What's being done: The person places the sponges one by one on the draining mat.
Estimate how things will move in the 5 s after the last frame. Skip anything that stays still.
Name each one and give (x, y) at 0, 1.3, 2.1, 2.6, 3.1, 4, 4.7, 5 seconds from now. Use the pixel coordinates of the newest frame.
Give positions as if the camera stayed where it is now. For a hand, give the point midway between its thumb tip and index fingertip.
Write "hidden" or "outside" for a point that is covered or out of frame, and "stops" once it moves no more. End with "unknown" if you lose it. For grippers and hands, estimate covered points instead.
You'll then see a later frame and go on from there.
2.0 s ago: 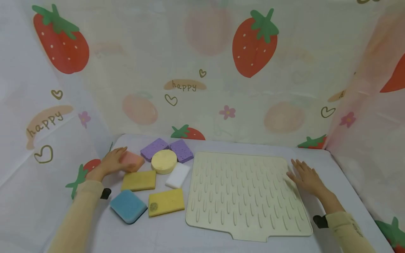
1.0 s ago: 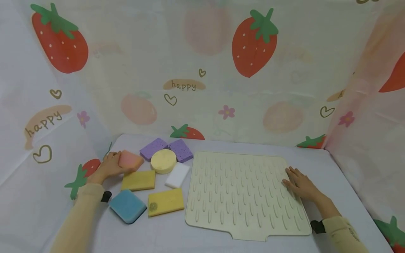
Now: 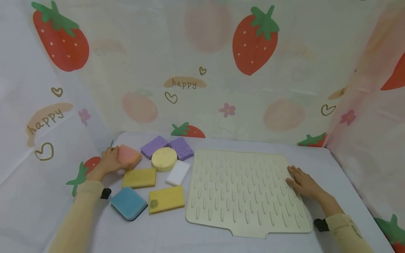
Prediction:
pink and orange sponge: (129, 157) (142, 144) (158, 144) (171, 145) (181, 148) (195, 152) (202, 153) (204, 153)
left hand: (128, 153) (142, 141) (158, 141) (169, 143) (179, 145) (191, 148) (199, 150) (201, 150)

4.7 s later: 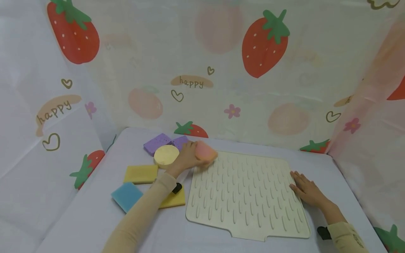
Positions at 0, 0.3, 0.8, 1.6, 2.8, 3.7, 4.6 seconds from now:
left hand: (202, 149) (204, 150) (206, 150) (208, 151) (208, 152) (201, 152) (178, 152)

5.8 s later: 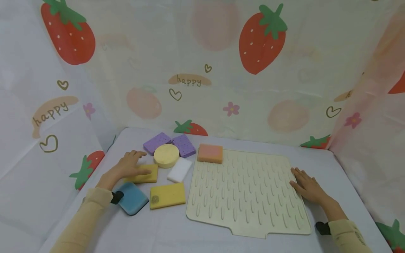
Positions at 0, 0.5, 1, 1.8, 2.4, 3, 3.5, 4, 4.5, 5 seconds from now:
yellow rectangular sponge: (144, 174) (144, 174) (143, 173) (141, 169) (149, 166) (168, 167) (177, 166) (186, 168) (194, 169) (201, 170)
left hand: (151, 160) (147, 167) (145, 170) (141, 165) (149, 162) (166, 163) (175, 162) (183, 164) (190, 165) (197, 165)

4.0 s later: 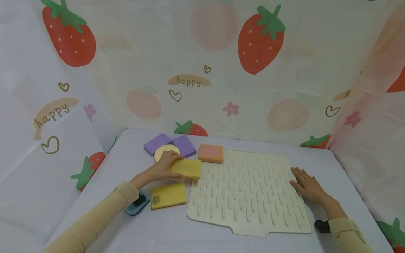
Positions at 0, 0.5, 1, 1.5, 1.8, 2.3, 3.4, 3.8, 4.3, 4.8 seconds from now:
yellow rectangular sponge: (186, 168) (194, 169) (202, 170) (207, 170) stops
left hand: (183, 164) (191, 166) (198, 165) (203, 166) (205, 166) (206, 167) (204, 164) (196, 164) (181, 162) (168, 169)

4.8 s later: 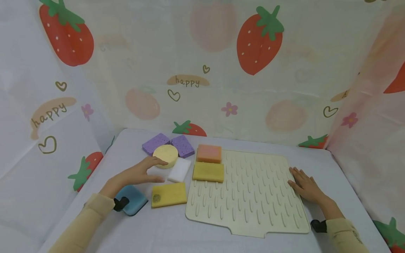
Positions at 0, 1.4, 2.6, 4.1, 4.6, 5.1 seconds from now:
blue sponge: (132, 200) (132, 198) (129, 193) (178, 192) (191, 193) (197, 198)
left hand: (166, 169) (137, 190) (133, 185) (180, 185) (191, 186) (198, 190)

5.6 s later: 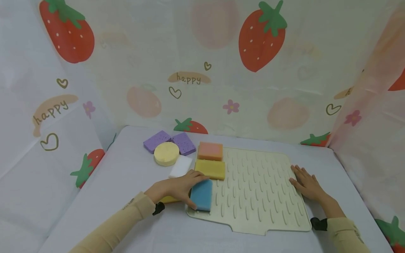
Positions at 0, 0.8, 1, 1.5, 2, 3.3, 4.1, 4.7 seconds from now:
yellow sponge with dark spot: (169, 199) (169, 199) (169, 199) (169, 199) (168, 190) (169, 189) (173, 183) (187, 180)
left hand: (202, 188) (197, 187) (191, 186) (177, 190) (172, 191) (173, 189) (176, 184) (188, 181)

